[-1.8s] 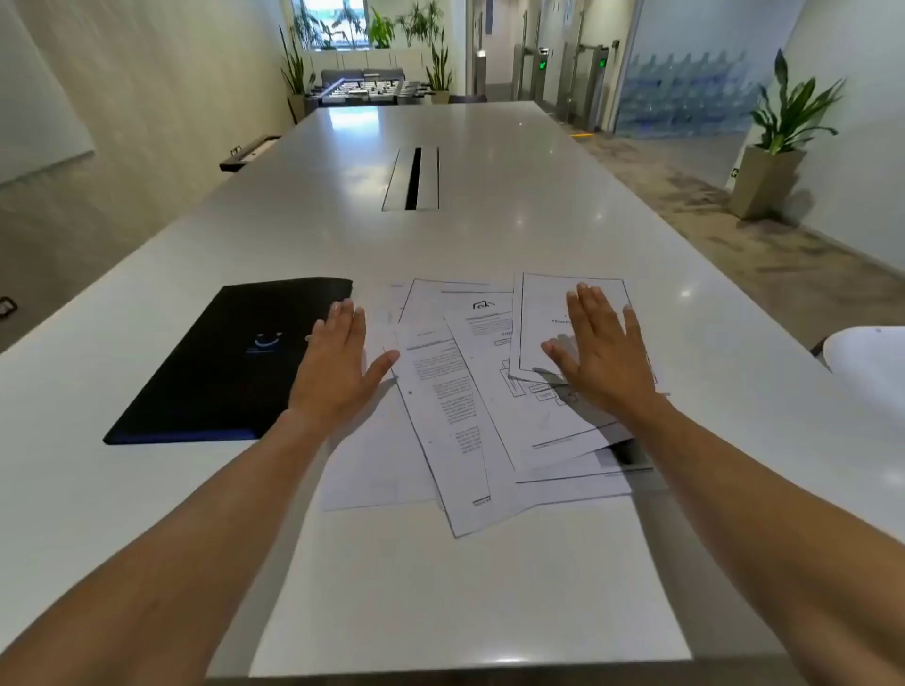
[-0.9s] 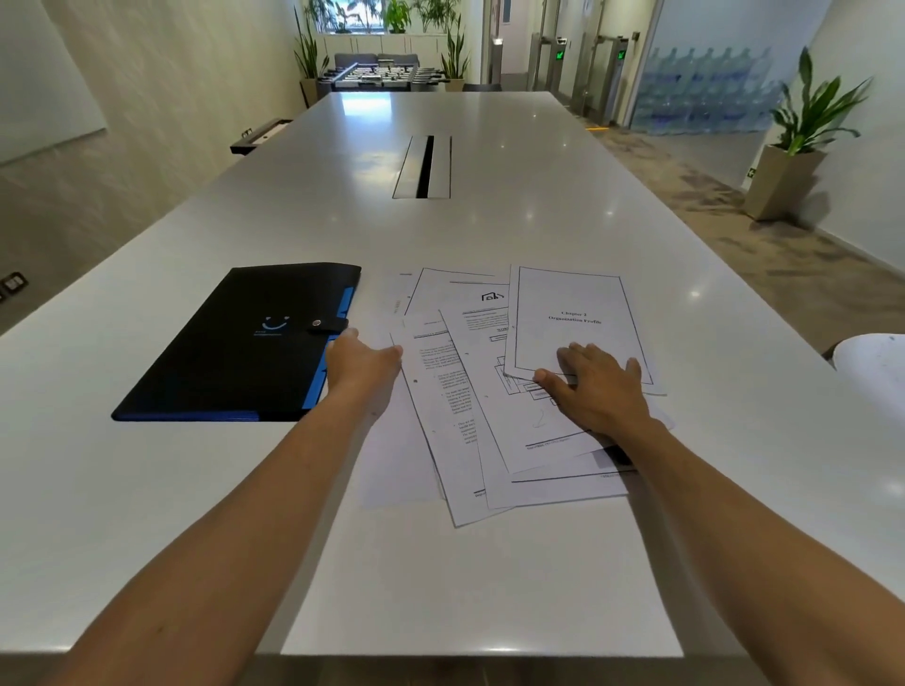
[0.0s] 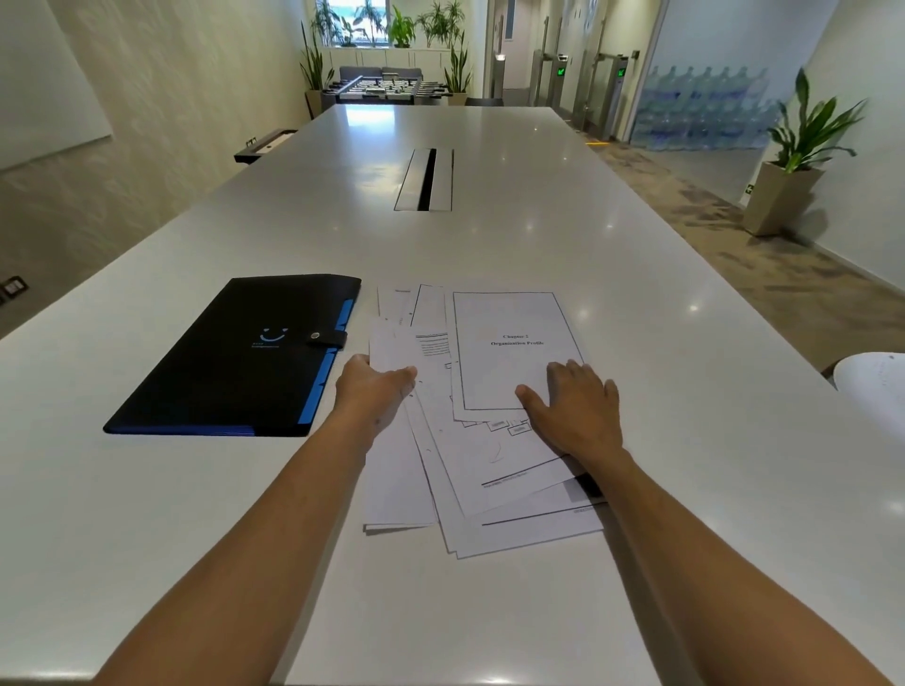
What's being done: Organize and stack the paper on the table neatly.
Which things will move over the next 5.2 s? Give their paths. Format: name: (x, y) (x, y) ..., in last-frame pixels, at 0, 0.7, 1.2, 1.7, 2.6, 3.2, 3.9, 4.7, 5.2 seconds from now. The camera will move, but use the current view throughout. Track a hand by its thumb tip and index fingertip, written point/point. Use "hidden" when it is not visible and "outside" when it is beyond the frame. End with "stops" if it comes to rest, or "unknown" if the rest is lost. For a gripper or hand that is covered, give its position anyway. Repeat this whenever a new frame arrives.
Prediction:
stack of white printed papers: (484, 407) (476, 412) (485, 405) (482, 396) (472, 416) (481, 325) (488, 264) (495, 264) (498, 266)
left hand: (414, 369)/(371, 357) (440, 376)/(405, 362) (434, 369)/(418, 328) (430, 356)/(420, 318) (430, 366)/(419, 337) (423, 295)/(412, 258) (440, 205)/(389, 157) (431, 203)/(391, 167) (451, 246)/(433, 216)
right hand: (524, 385)/(553, 372) (499, 403)/(534, 371) (539, 372)/(559, 352) (546, 353)/(545, 354) (534, 378)/(536, 366) (542, 299)/(548, 271) (548, 212)/(577, 168) (567, 231)/(588, 186) (543, 266)/(553, 227)

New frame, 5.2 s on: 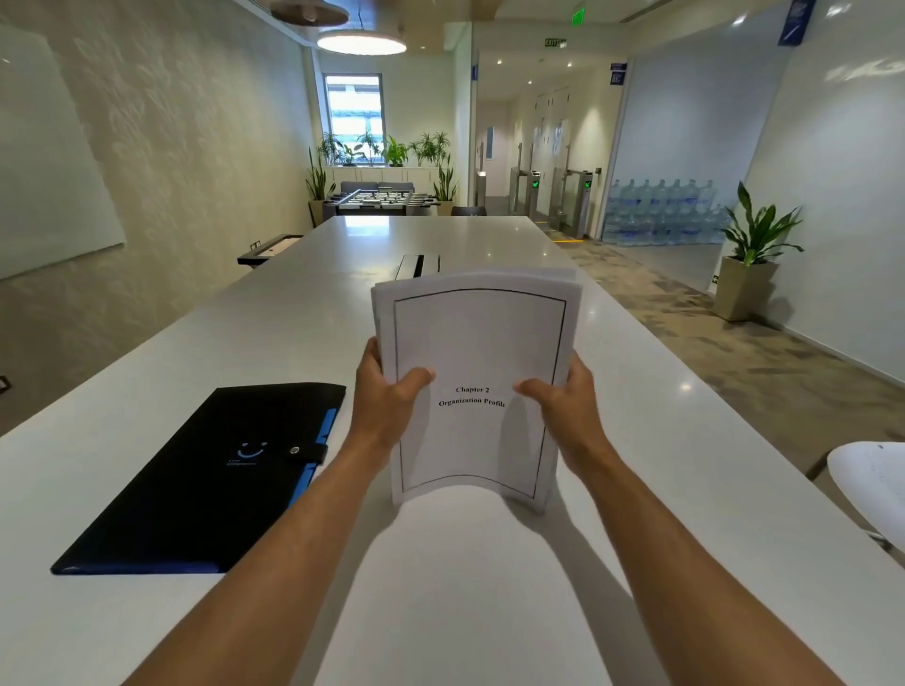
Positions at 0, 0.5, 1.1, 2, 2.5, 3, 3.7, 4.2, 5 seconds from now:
stack of white printed papers: (474, 388) (471, 394) (469, 396) (468, 385) (476, 363) (502, 397) (462, 424) (461, 417) (470, 405)
left hand: (428, 369)/(411, 341) (414, 388)/(401, 355) (417, 407)/(403, 380) (425, 421)/(414, 401) (465, 422)/(454, 410) (384, 398)/(331, 372) (386, 400)/(334, 354) (371, 379)/(370, 346) (387, 395)/(343, 333)
right hand: (517, 385)/(525, 348) (520, 406)/(531, 364) (512, 431)/(523, 393) (512, 452)/(526, 425) (525, 439)/(529, 418) (579, 427)/(584, 409) (555, 413)/(601, 351) (551, 383)/(541, 361) (550, 399)/(572, 359)

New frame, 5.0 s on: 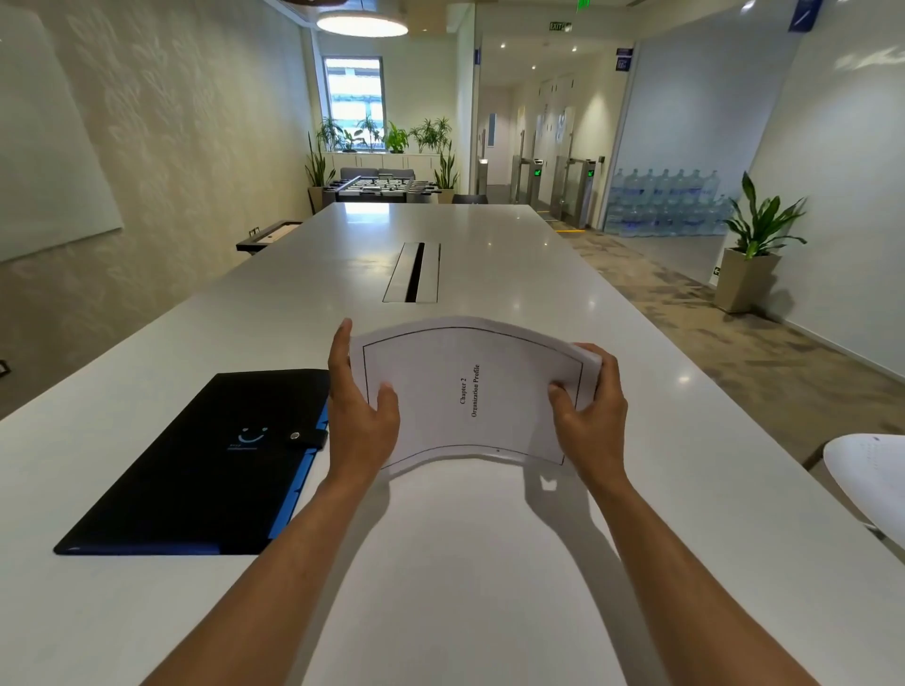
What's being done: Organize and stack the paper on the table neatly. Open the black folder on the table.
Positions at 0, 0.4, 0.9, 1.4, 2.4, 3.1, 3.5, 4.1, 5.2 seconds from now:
stack of white printed papers: (471, 392) (472, 396) (491, 389) (482, 363) (469, 372) (459, 384) (458, 406) (454, 471) (454, 473)
left hand: (388, 382)/(345, 319) (391, 398)/(360, 358) (389, 373)/(370, 355) (433, 366)/(407, 370) (415, 347)/(394, 328) (411, 411)/(391, 384) (410, 416)/(399, 387) (396, 472)/(402, 431) (285, 458)/(275, 439)
right hand: (551, 387)/(574, 347) (546, 406)/(559, 375) (567, 396)/(575, 376) (537, 420)/(547, 398) (525, 367)/(538, 330) (513, 428)/(519, 396) (518, 431)/(525, 395) (508, 475)/(507, 444) (333, 452)/(335, 439)

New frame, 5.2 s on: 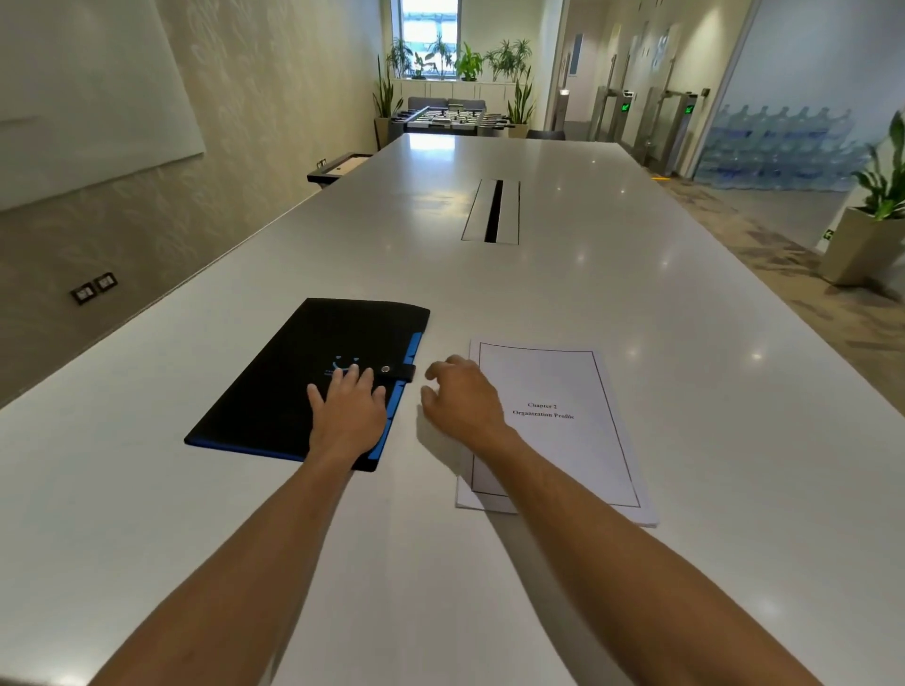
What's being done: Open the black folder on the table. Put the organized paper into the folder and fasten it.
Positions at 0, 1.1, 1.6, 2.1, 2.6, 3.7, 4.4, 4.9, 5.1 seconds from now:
black folder with blue smiley: (320, 379) (317, 376) (320, 379) (321, 372) (329, 358) (352, 381) (364, 392) stops
left hand: (377, 385)/(366, 366) (396, 384)/(368, 363) (393, 387)/(388, 353) (388, 376)/(399, 339) (392, 343)/(344, 290) (395, 359)/(390, 366) (470, 416)/(415, 393) stops
right hand: (426, 384)/(427, 372) (403, 357)/(412, 336) (421, 362)/(422, 347) (428, 358)/(423, 343) (434, 341)/(430, 329) (483, 331)/(497, 325) (580, 393)/(611, 407) (586, 401)/(614, 394) (569, 400)/(615, 384)

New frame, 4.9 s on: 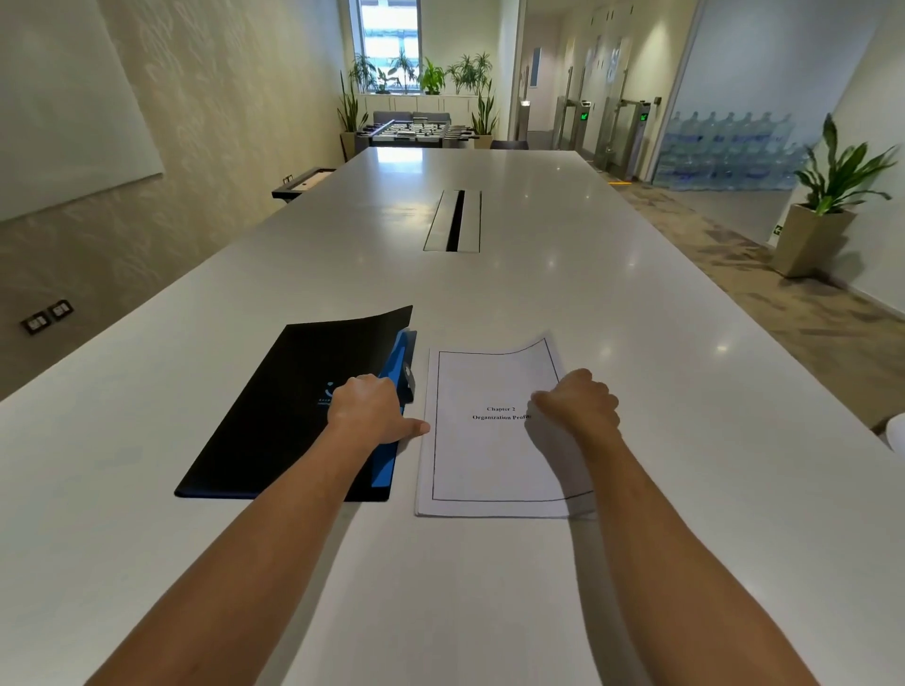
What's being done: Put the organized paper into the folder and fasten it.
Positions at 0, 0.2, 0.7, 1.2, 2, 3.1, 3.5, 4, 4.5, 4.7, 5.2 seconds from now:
stack of white printed papers: (501, 424) (500, 425) (502, 422) (505, 424) (511, 332) (468, 383) (465, 457) (477, 466) hidden hidden hidden
black folder with blue smiley: (310, 409) (308, 408) (308, 408) (308, 408) (322, 407) (395, 412) (416, 420) (417, 426) stops
left hand: (429, 426)/(375, 408) (428, 426)/(374, 407) (427, 427)/(373, 407) (428, 425)/(374, 409) (376, 391)/(380, 385) (446, 385)/(442, 389) (464, 382)/(463, 376) (481, 395)/(484, 374) (510, 424)/(490, 415) (487, 423)/(483, 413) (483, 424)/(483, 401)
right hand: (541, 402)/(569, 394) (525, 402)/(568, 384) (528, 372)/(553, 389) (552, 397)/(555, 406) (577, 324)/(583, 304) (475, 379)/(483, 352) (444, 397)/(450, 390) (478, 411)/(482, 399) (507, 408)/(511, 392) (494, 419)/(494, 397) (490, 422)/(485, 398)

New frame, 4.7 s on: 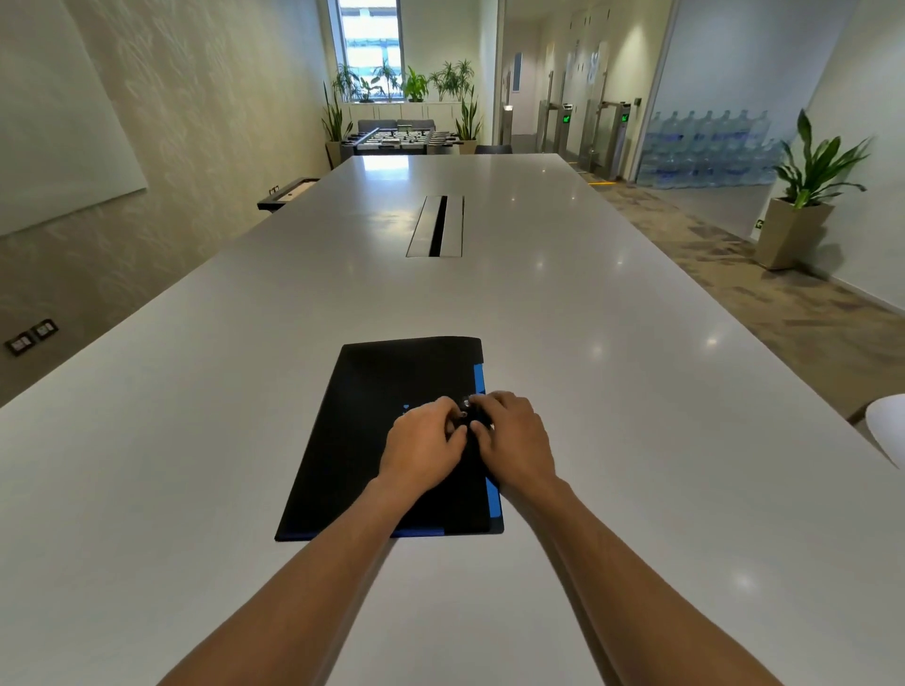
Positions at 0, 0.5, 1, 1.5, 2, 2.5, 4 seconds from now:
black folder with blue smiley: (400, 434) (400, 435) (400, 434) (402, 434) (405, 433) (442, 400) (388, 291)
left hand: (467, 424)/(462, 414) (463, 425)/(464, 402) (463, 423)/(464, 405) (440, 414)/(440, 398) (375, 413)/(337, 393) (383, 382)/(372, 369) (349, 298)/(338, 294)
right hand: (474, 420)/(474, 398) (470, 423)/(466, 400) (467, 425)/(465, 403) (471, 427)/(479, 405) (463, 438)/(489, 437) (492, 411)/(511, 381) (413, 297)/(436, 300)

